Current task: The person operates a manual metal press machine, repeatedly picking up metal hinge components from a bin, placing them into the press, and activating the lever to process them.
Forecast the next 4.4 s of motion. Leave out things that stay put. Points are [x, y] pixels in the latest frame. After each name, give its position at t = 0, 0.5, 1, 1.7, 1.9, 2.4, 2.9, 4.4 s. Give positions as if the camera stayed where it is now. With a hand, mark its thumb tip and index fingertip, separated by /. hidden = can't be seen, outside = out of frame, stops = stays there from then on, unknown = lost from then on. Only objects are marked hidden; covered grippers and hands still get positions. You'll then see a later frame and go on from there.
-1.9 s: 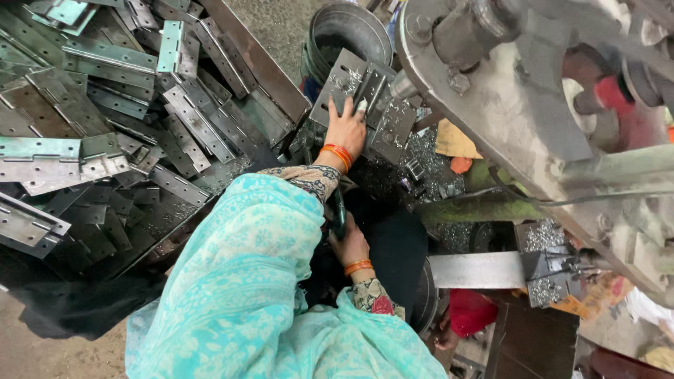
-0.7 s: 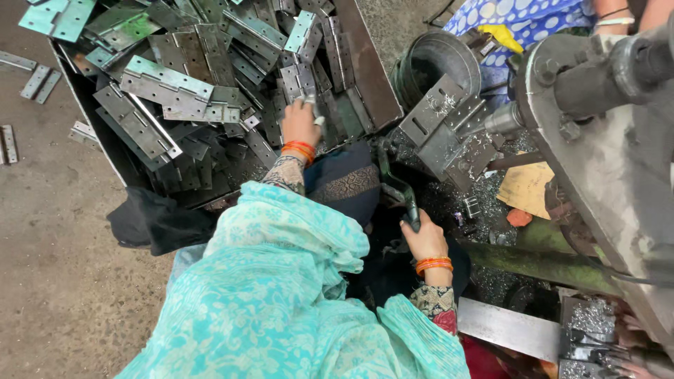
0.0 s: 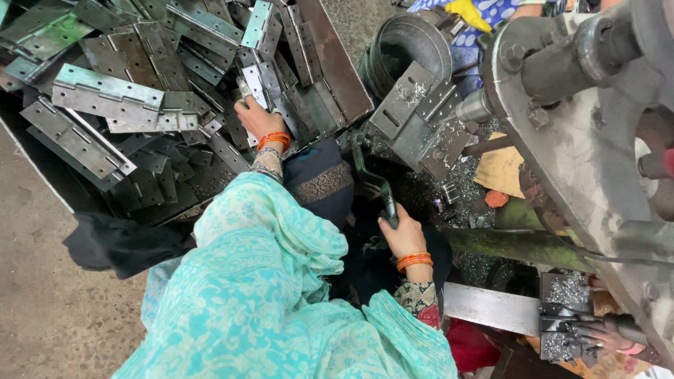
dark bent press lever handle: [384, 192] [384, 191] [389, 189] [392, 198] [394, 198] [392, 200] [372, 208] [387, 201]
steel butt hinge: [266, 93] [254, 84] [403, 125] [423, 133] [428, 125] [439, 111] [438, 110] [443, 100]
left hand: [272, 112]/[250, 98] [256, 98]/[238, 80] [407, 103]/[409, 66] [405, 164]/[404, 142] [411, 154]/[409, 134] [421, 126]/[420, 122] [416, 141]/[414, 132] [414, 127]/[414, 120]
right hand: [380, 219]/[393, 202] [378, 217]/[392, 202] [379, 214]/[396, 197] [381, 214]/[397, 201] [382, 214]/[399, 200] [382, 216]/[400, 202] [358, 234]/[380, 214] [378, 220]/[392, 204]

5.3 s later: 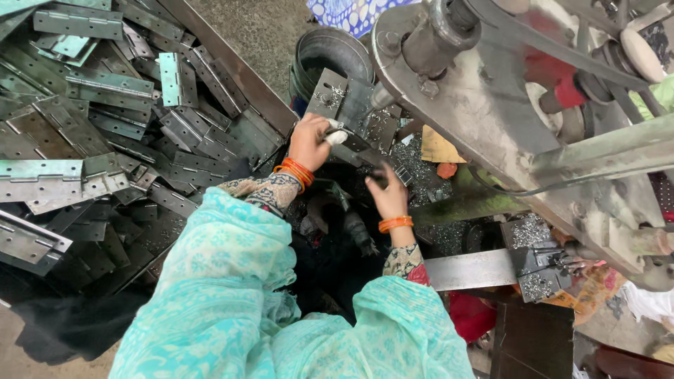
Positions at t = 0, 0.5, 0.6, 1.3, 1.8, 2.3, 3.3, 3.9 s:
dark bent press lever handle: [345, 206] [345, 206] [345, 206] [335, 215] [335, 214] [334, 217] [338, 212] [336, 197]
steel butt hinge: [356, 152] [357, 138] [351, 136] [353, 128] [355, 114] [355, 111] [350, 106] [357, 89]
left hand: [340, 138]/[334, 131] [334, 122]/[330, 100] [341, 134]/[338, 115] [340, 155]/[338, 146] [347, 143]/[342, 138] [350, 135]/[348, 132] [344, 133]/[338, 118] [202, 182]/[187, 160]
right hand: [367, 181]/[381, 163] [368, 170]/[369, 158] [354, 171]/[353, 157] [324, 242]/[338, 217] [326, 240]/[342, 215] [329, 240]/[343, 212] [334, 236]/[347, 213] [336, 224]/[344, 203]

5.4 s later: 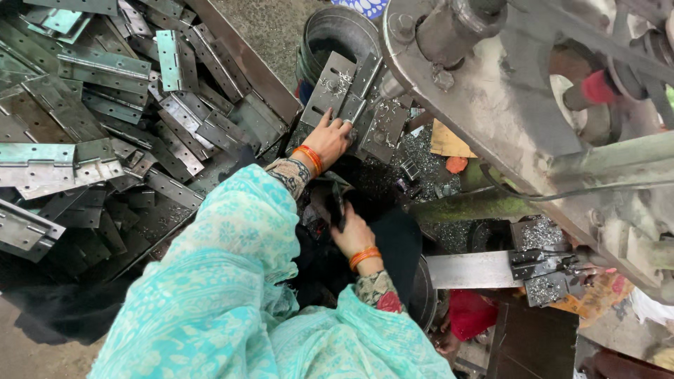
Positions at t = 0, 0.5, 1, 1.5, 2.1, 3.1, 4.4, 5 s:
dark bent press lever handle: [337, 202] [344, 196] [341, 198] [332, 207] [331, 215] [337, 199] [341, 197] [344, 196]
steel butt hinge: [347, 118] [351, 114] [356, 105] [355, 98] [362, 99] [358, 89] [347, 125] [368, 137]
left hand: [346, 145]/[342, 144] [344, 140]/[340, 135] [348, 136]/[344, 132] [345, 135]/[342, 128] [351, 134]/[347, 131] [349, 126]/[343, 118] [337, 154]/[335, 145] [352, 118]/[358, 107]
right hand: [331, 229]/[346, 202] [338, 220]/[352, 198] [335, 221]/[351, 198] [325, 234]/[341, 211] [318, 239]/[333, 217] [331, 222]/[344, 204] [332, 214]/[347, 192] [389, 153]/[396, 150]

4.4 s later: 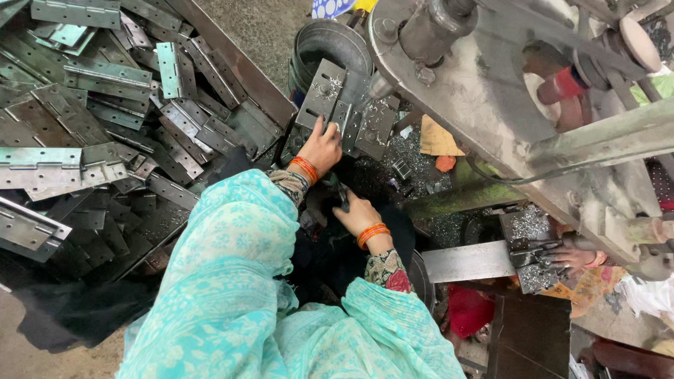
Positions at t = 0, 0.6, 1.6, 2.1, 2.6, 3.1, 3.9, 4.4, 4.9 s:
steel butt hinge: [344, 124] [365, 135] [354, 122] [353, 110] [355, 99] [359, 98] stops
steel butt hinge: [222, 138] [222, 138] [222, 138] [222, 138] [222, 138] [222, 138] [222, 138] [225, 142] [259, 131]
left hand: [335, 152]/[333, 144] [349, 117]/[354, 106] [338, 141]/[341, 132] [343, 133]/[342, 129] [346, 127]/[345, 124] [353, 133]/[345, 126] [319, 123]/[311, 106] [237, 141]/[219, 123] [253, 130]/[259, 111]
right hand: [334, 210]/[347, 189] [384, 149]/[391, 146] [325, 228]/[343, 203] [332, 223]/[346, 199] [339, 214]/[352, 195] [338, 215]/[351, 196] [341, 218]/[351, 200] [337, 217]/[348, 199] [334, 216]/[347, 196]

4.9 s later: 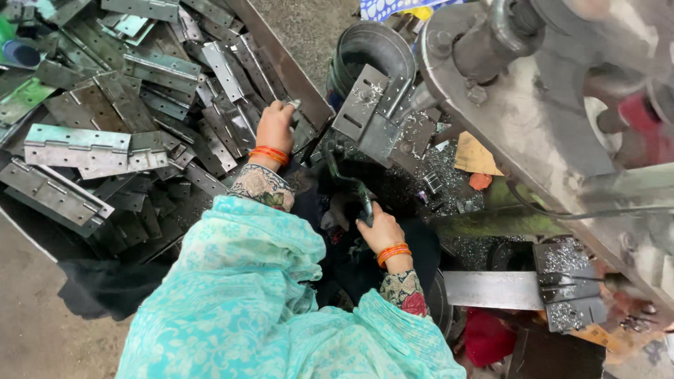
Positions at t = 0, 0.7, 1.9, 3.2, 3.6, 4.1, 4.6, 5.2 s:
dark bent press lever handle: [363, 195] [366, 202] [360, 208] [359, 210] [358, 212] [365, 199] [365, 201] [371, 201]
steel butt hinge: [293, 128] [380, 130] [392, 109] [394, 105] [397, 92] [393, 94] [378, 134] [395, 143]
left hand: [286, 126]/[295, 108] [373, 154]/[373, 144] [381, 133]/[378, 130] [382, 140]/[378, 133] [385, 119]/[384, 109] [381, 124]/[379, 117] [365, 154]/[361, 141] [377, 125]/[371, 118]
right hand: [356, 221]/[372, 203] [359, 221]/[376, 200] [351, 227]/[368, 207] [351, 228]/[367, 207] [347, 229]/[363, 208] [356, 221]/[371, 205] [356, 217]/[368, 202] [406, 170]/[420, 157]

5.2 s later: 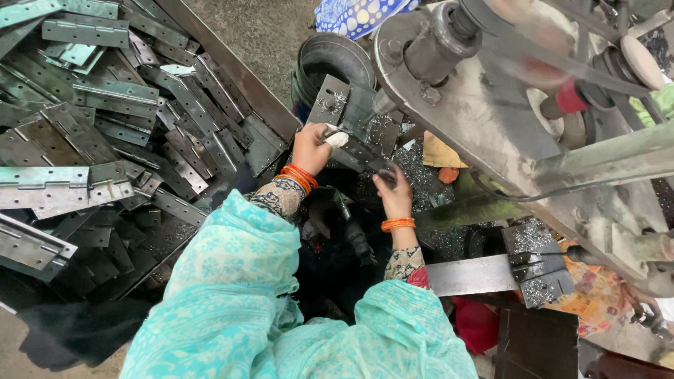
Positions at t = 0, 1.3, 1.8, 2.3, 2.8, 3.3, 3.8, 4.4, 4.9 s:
dark bent press lever handle: [347, 213] [336, 215] [336, 218] [343, 205] [343, 206] [334, 225] [341, 217] [343, 210] [335, 239]
steel butt hinge: [361, 154] [349, 136] [350, 135] [349, 130] [350, 123] [352, 122] [353, 118] [354, 106] [356, 109]
left hand: [341, 139]/[335, 133] [337, 161]/[336, 154] [339, 162]/[336, 157] [339, 158]/[336, 155] [340, 150]/[338, 145] [339, 148]/[337, 143] [345, 144]/[343, 141] [347, 141]/[342, 138] [352, 141]/[347, 128]
right hand: [376, 178]/[387, 163] [332, 239]/[345, 213] [331, 238]/[345, 219] [337, 225]/[348, 205] [337, 226]/[349, 209] [325, 243]/[338, 223] [335, 234]/[346, 217] [337, 227]/[349, 213] [326, 251]/[340, 228]

